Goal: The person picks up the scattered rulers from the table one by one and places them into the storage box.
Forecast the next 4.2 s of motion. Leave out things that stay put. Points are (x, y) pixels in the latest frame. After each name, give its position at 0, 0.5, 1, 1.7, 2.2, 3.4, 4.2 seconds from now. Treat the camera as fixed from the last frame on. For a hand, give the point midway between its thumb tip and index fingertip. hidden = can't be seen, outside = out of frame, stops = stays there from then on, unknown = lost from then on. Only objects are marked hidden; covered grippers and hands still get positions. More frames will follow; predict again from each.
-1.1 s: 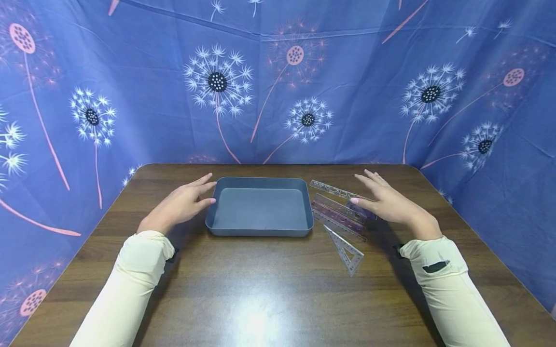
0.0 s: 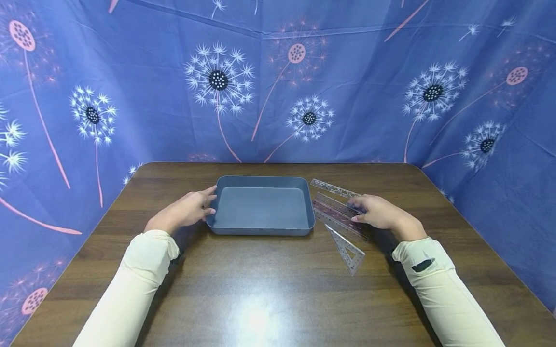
clear straight ruler: (341, 205) (341, 206) (340, 206) (343, 205) (340, 192) (278, 217) (274, 229)
right hand: (356, 212) (359, 216) (362, 219) (363, 214) (359, 200) (300, 217) (300, 227)

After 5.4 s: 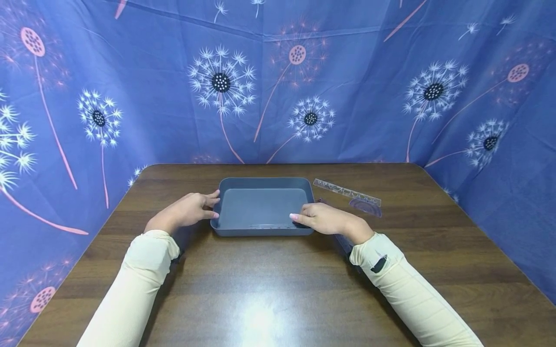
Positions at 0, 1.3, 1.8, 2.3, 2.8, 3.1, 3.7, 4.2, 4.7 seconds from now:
clear protractor with blue markings: (365, 206) (365, 206) (363, 202) (362, 202) (355, 206) (354, 207) (353, 208) (351, 206) (349, 199)
right hand: (301, 224) (365, 184) (371, 202) (372, 205) (370, 207) (363, 206) (365, 210) (368, 208) (367, 199)

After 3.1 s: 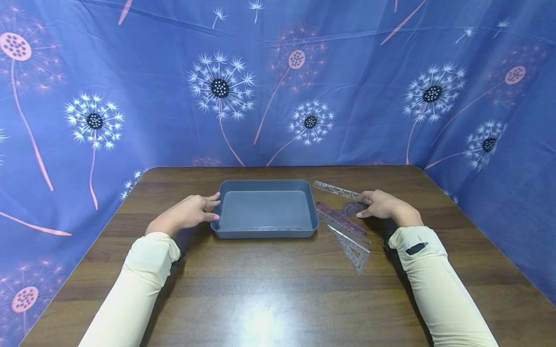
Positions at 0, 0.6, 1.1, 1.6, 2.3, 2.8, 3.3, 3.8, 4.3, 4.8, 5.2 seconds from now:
clear protractor with blue markings: (355, 210) (354, 212) (353, 210) (351, 203) (320, 194) (297, 213) (292, 220) (288, 219) stops
right hand: (364, 209) (367, 213) (369, 211) (369, 203) (335, 190) (309, 208) (305, 215) (304, 224) stops

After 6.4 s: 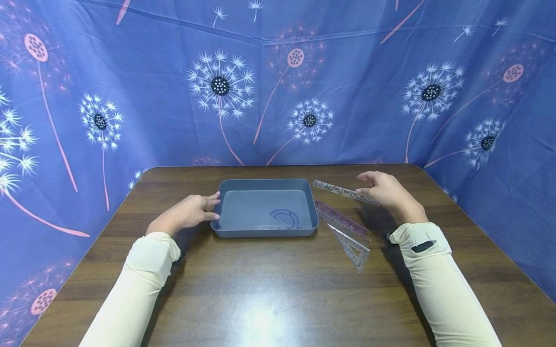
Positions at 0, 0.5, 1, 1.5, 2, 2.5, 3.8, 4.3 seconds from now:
clear stencil ruler with shape cutouts: (347, 192) (346, 192) (346, 193) (347, 195) (347, 195) (346, 196) (345, 190) (333, 168)
right hand: (364, 184) (373, 195) (376, 203) (377, 206) (376, 207) (376, 208) (373, 200) (362, 181)

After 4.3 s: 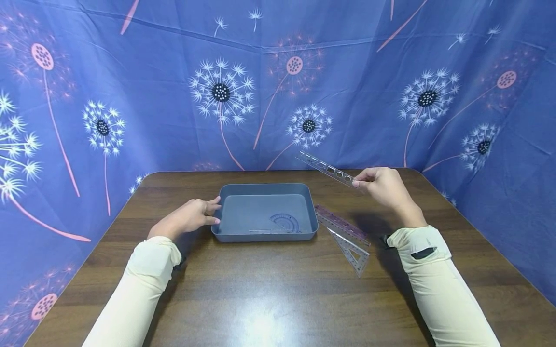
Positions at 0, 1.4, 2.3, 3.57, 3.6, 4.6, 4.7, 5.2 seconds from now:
clear stencil ruler with shape cutouts: (332, 172) (265, 220) (258, 228) stops
right hand: (361, 184) (298, 216) (301, 227) (298, 226) (298, 226) (332, 190) (335, 189) (344, 202)

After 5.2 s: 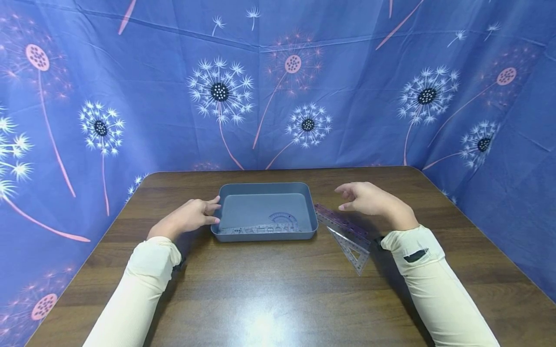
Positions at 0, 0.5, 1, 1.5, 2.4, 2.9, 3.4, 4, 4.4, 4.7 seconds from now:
translucent purple ruler: (341, 222) (341, 221) (339, 221) (338, 222) (338, 221) (341, 220) (343, 200) (320, 184) (295, 194) (286, 205)
right hand: (343, 201) (346, 219) (343, 224) (343, 225) (343, 224) (346, 217) (352, 197) (329, 183) (307, 197) (303, 213)

